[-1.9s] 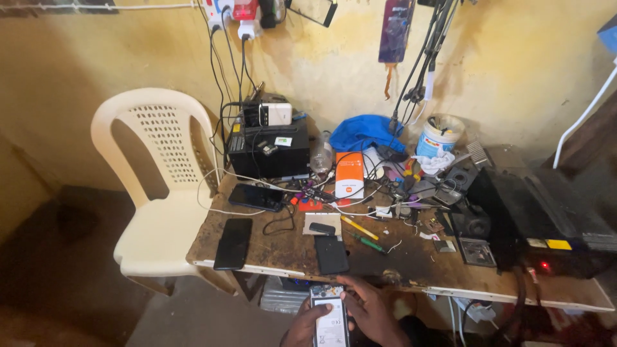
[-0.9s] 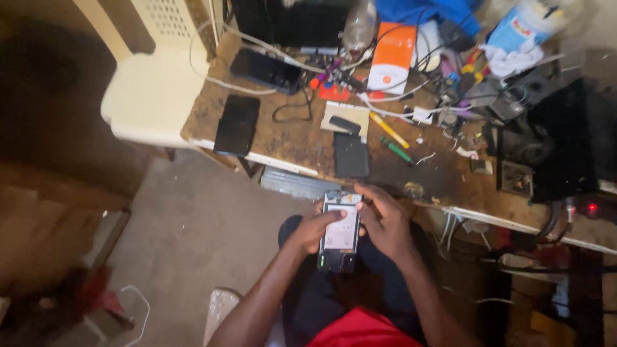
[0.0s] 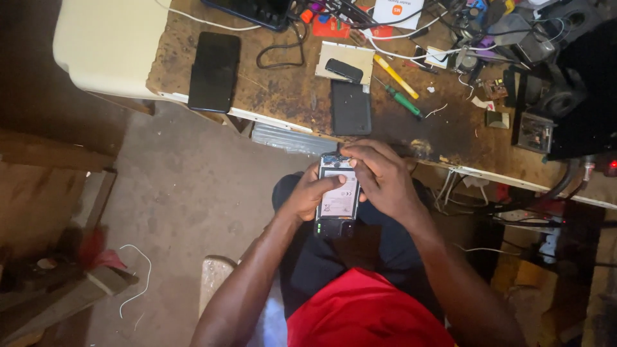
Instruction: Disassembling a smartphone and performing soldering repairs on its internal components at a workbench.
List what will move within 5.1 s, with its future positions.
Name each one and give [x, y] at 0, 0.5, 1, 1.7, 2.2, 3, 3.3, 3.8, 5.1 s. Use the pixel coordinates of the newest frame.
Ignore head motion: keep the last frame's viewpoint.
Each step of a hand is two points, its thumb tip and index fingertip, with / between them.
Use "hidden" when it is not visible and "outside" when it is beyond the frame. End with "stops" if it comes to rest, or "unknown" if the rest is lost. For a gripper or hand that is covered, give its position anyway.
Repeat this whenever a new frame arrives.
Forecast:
opened smartphone with exposed battery: [337, 196] [338, 196] [337, 193] [326, 182] [318, 177] [300, 164] [309, 168] [312, 171] [330, 187]
flat dark grey rectangular case: [351, 108] [351, 108] [351, 108] [351, 108] [351, 108] [351, 108] [351, 108] [328, 105] [314, 103]
left hand: [348, 182]/[351, 171] [350, 185]/[357, 170] [346, 178]/[357, 160] [331, 165]/[341, 143] [318, 161]/[331, 141] [290, 149]/[301, 125] [307, 156]/[311, 131] [311, 160]/[318, 135] [329, 180]/[344, 159]
right hand: [353, 161]/[344, 148] [353, 160]/[343, 147] [369, 184]/[360, 179] [364, 117]/[374, 105] [339, 111]/[332, 104] [319, 99]/[314, 99] [374, 116]/[376, 107] [341, 122]/[346, 103] [410, 122]/[419, 112]

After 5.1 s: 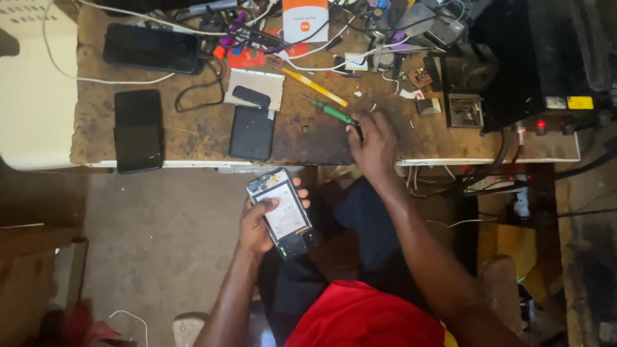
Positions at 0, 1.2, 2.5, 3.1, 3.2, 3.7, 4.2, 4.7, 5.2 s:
opened smartphone with exposed battery: [282, 213] [280, 211] [299, 151] [297, 148] [297, 147] [297, 143] [291, 136] [285, 132] [282, 126]
left hand: [280, 207]/[291, 181] [271, 201]/[281, 173] [276, 178]/[283, 182] [274, 178]/[285, 172] [274, 179]/[285, 173] [267, 172]/[283, 168] [263, 173]/[272, 167] [259, 174]/[268, 168] [262, 176]/[267, 169]
right hand: [348, 127]/[353, 116] [302, 243]/[301, 227] [298, 113]/[294, 103] [298, 112]/[300, 101] [298, 113]/[300, 102] [300, 105]/[306, 97] [292, 100]/[295, 90] [292, 108]/[292, 92] [306, 132]/[305, 117]

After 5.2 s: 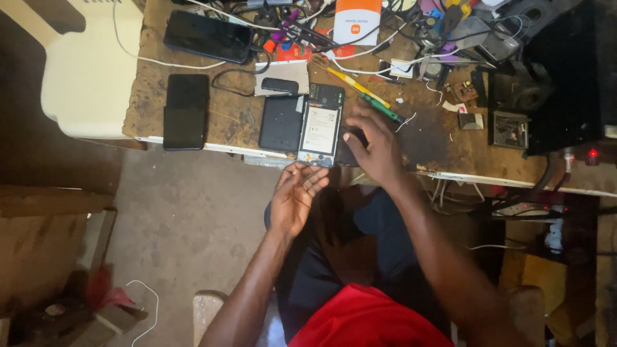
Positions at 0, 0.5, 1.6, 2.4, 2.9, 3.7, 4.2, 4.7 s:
left hand: [296, 171]/[301, 165] [315, 179]/[325, 181] [326, 195]/[322, 196] [349, 293]/[352, 288] [346, 252]/[350, 246] [348, 211]/[349, 208] stops
right hand: [346, 134]/[348, 118] [344, 140]/[347, 142] [358, 163]/[360, 147] [388, 290]/[384, 281] [417, 176]/[423, 165] [380, 118]/[385, 120] [434, 138]/[433, 141] [464, 171]/[458, 173]

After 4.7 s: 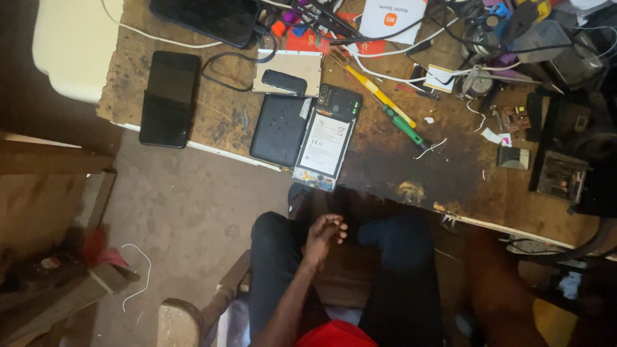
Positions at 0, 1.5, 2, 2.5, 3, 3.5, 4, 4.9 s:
white spool of solder wire: hidden [317, 302] outside outside [312, 336] outside [291, 317] [320, 343]
left hand: [338, 222]/[340, 218] [316, 327]/[306, 273] outside/[323, 330] outside/[327, 335] outside/[295, 318] outside/[308, 332] [288, 329]/[274, 305] outside/[318, 326]
right hand: [478, 202]/[471, 202] [315, 328]/[325, 304] outside outside outside outside outside [391, 340]/[380, 322]

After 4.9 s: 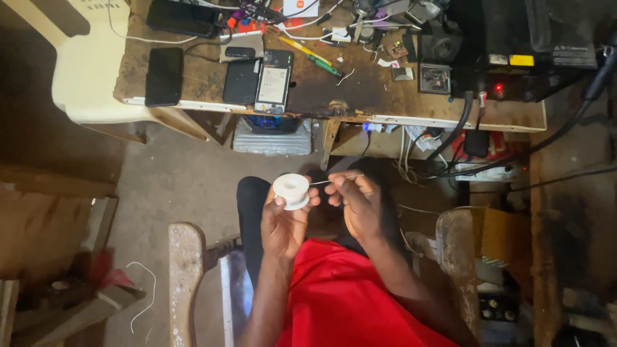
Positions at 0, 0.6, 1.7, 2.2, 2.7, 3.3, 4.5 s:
white spool of solder wire: [291, 191] [292, 193] [297, 192] [293, 194] [299, 188] [316, 188] [314, 185]
left hand: [283, 198]/[288, 181] [280, 199]/[288, 186] [300, 196]/[302, 181] [288, 201]/[304, 180] [303, 193]/[303, 180] [324, 196]/[321, 183] [318, 191]/[315, 174]
right hand: [339, 178]/[332, 176] [338, 175]/[334, 173] [341, 174]/[338, 169] [347, 172]/[345, 165] [349, 166]/[350, 160] [387, 158]/[377, 156] outside

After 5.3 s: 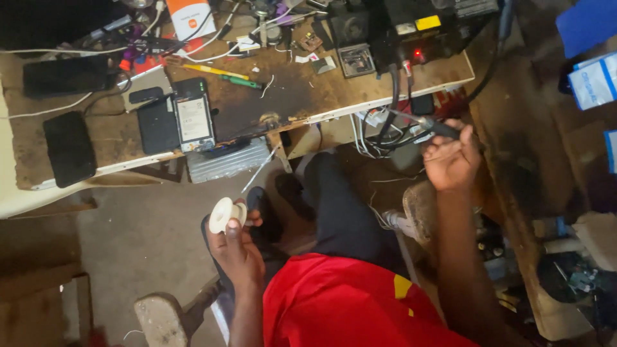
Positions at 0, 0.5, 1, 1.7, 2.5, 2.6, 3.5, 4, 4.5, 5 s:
white spool of solder wire: [228, 215] [204, 158] [198, 152] [213, 155] [224, 150] [228, 150] [234, 144] stops
black-handled soldering iron: [432, 125] [348, 157] [279, 157] [260, 165] [267, 159] [267, 159] [283, 155] [283, 152] [277, 146] [269, 143]
left hand: [232, 220]/[225, 206] [211, 161]/[203, 153] [208, 156]/[194, 149] [225, 159]/[210, 148] [236, 154]/[222, 145] [240, 154]/[226, 144] [244, 152]/[226, 136] stops
right hand: [468, 129]/[450, 124] [367, 159]/[359, 150] [289, 170]/[286, 154] [265, 174]/[263, 157] [271, 170]/[268, 155] [270, 170]/[268, 155] [287, 165]/[287, 150] [286, 162]/[286, 149] [276, 152]/[273, 139] [269, 151]/[263, 138]

